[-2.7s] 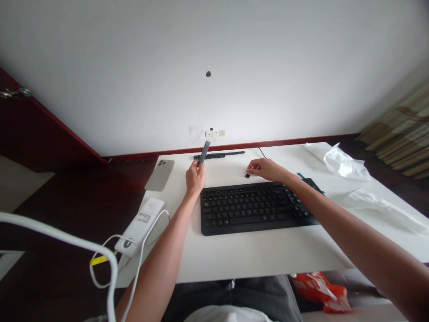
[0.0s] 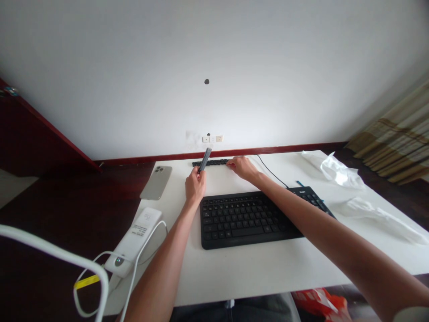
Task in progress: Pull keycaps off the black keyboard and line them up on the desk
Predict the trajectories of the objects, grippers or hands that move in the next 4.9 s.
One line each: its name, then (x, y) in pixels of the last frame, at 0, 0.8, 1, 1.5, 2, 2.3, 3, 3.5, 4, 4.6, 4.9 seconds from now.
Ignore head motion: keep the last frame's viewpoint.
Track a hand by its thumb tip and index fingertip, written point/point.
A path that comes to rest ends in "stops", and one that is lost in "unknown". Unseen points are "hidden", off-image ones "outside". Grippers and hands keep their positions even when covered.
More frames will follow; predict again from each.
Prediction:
dark keycap puller: (204, 160) (205, 160) (206, 161) (205, 161) (205, 160) (204, 160) (209, 158) (247, 181) (247, 179) (247, 178) (254, 172)
left hand: (201, 172)/(204, 175) (201, 171)/(204, 174) (202, 172)/(205, 173) (202, 171)/(205, 173) (201, 172)/(205, 175) (200, 171)/(203, 177) (205, 168)/(203, 178) (240, 190)/(234, 188) (245, 190)/(235, 182) (236, 189)/(235, 180) (235, 180)/(232, 178)
right hand: (229, 166)/(226, 166) (225, 167)/(216, 151) (224, 167)/(215, 152) (228, 164)/(222, 161) (244, 174)/(238, 175) (256, 171)/(250, 170) (244, 183)/(237, 180) (252, 174)/(246, 175) (251, 171)/(244, 176) (252, 171)/(244, 178) (258, 164)/(251, 172)

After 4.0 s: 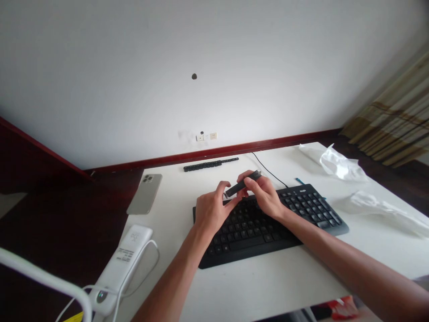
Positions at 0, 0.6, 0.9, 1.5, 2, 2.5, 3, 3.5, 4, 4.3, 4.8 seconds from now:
dark keycap puller: (242, 184) (242, 183) (248, 177) (248, 178) (249, 178) (251, 173) (276, 160) (267, 171) (265, 175) stops
left hand: (240, 195)/(229, 187) (231, 195)/(228, 185) (228, 187)/(225, 184) (229, 185)/(225, 196) (231, 185)/(225, 196) (229, 185)/(226, 189) (263, 223)/(255, 206) (277, 250)/(275, 209) (274, 249)/(272, 222) stops
right hand: (244, 176)/(238, 181) (246, 176)/(239, 183) (252, 168)/(245, 176) (252, 171)/(245, 177) (252, 171)/(245, 176) (244, 176)/(239, 175) (274, 167)/(268, 164) (265, 177)/(260, 174) (263, 182)/(258, 179) stops

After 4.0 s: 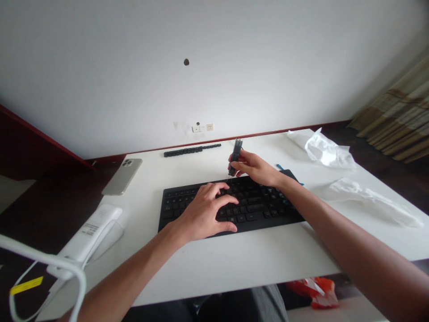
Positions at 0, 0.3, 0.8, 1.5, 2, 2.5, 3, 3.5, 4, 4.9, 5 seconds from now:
dark keycap puller: (235, 157) (236, 157) (235, 158) (234, 162) (237, 170) (241, 174) (244, 189) (245, 189) (250, 190) (245, 171) (241, 173)
left hand: (236, 231)/(238, 206) (236, 231)/(237, 207) (236, 231)/(237, 206) (231, 214)/(227, 184) (228, 212)/(226, 193) (229, 212)/(224, 196) (226, 196)/(236, 186) (231, 193)/(243, 183) (232, 192)/(242, 184) (230, 180)/(224, 164) (226, 177)/(224, 160)
right hand: (231, 164)/(229, 162) (231, 164)/(230, 162) (231, 167)/(229, 164) (231, 181)/(227, 179) (224, 181)/(228, 190) (220, 171)/(223, 188) (221, 180)/(230, 197) (222, 180)/(235, 197) (224, 180)/(238, 197) (234, 164)/(219, 169) (230, 170)/(216, 165)

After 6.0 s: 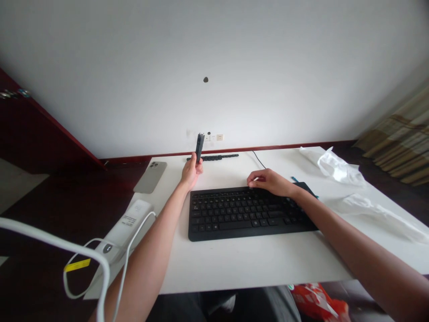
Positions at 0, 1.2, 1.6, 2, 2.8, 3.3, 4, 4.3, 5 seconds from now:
dark keycap puller: (199, 148) (193, 148) (192, 148) (192, 147) (194, 147) (193, 147) (201, 148) (237, 167) (262, 170)
black keycap: (252, 186) (234, 172) (228, 164) (226, 161) (225, 159) stops
left hand: (193, 152)/(201, 164) (188, 149)/(197, 161) (187, 148)/(196, 160) (188, 148)/(197, 160) (189, 149)/(198, 160) (190, 149)/(198, 161) (196, 150)/(200, 164) (229, 168)/(218, 178) (238, 175)/(232, 186)
right hand: (248, 185)/(250, 187) (234, 174)/(232, 173) (229, 163)/(227, 163) (228, 162)/(225, 162) (230, 162)/(224, 159) (230, 161)/(224, 157) (261, 164)/(257, 163) (246, 190)/(240, 174) (254, 168)/(246, 170)

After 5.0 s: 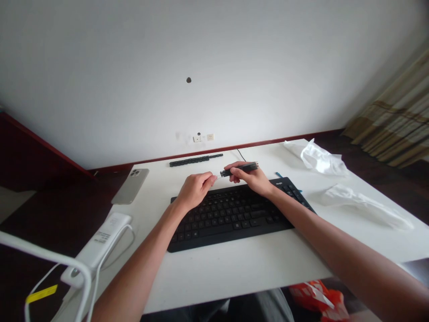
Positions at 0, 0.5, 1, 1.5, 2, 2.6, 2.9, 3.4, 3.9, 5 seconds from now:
dark keycap puller: (239, 170) (243, 164) (253, 160) (249, 165) (248, 167) (245, 168) (242, 168) (245, 176) (247, 175) (254, 183)
left hand: (216, 177)/(212, 188) (216, 174)/(214, 177) (246, 212)/(243, 194) (251, 222)/(242, 195) (245, 211)/(241, 196) (235, 201)/(235, 194) (236, 201)/(235, 197) (235, 201)/(234, 200) (236, 199)/(237, 194) (240, 196)/(246, 196)
right hand: (230, 168)/(225, 171) (235, 161)/(230, 165) (245, 155)/(245, 157) (241, 157)/(241, 161) (239, 160)/(241, 165) (235, 162)/(241, 171) (232, 167)/(241, 177) (229, 176)/(238, 189) (228, 173)/(237, 188) (236, 176)/(244, 194)

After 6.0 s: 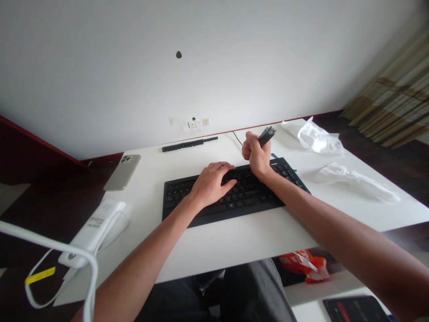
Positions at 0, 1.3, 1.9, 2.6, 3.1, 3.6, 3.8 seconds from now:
dark keycap puller: (263, 140) (148, 137) (161, 139) (164, 139) stops
black keycap: hidden (238, 168) (211, 158) (208, 154) (206, 152) (205, 145) (204, 144)
left hand: (235, 180)/(237, 170) (158, 142)/(159, 155) (169, 145)/(168, 159) (171, 145)/(169, 159) stops
right hand: (244, 129)/(252, 148) (230, 179)/(231, 178) (208, 160)/(213, 160) (210, 150)/(212, 149) (209, 154)/(209, 154) (208, 149)/(206, 146) (209, 149)/(206, 145)

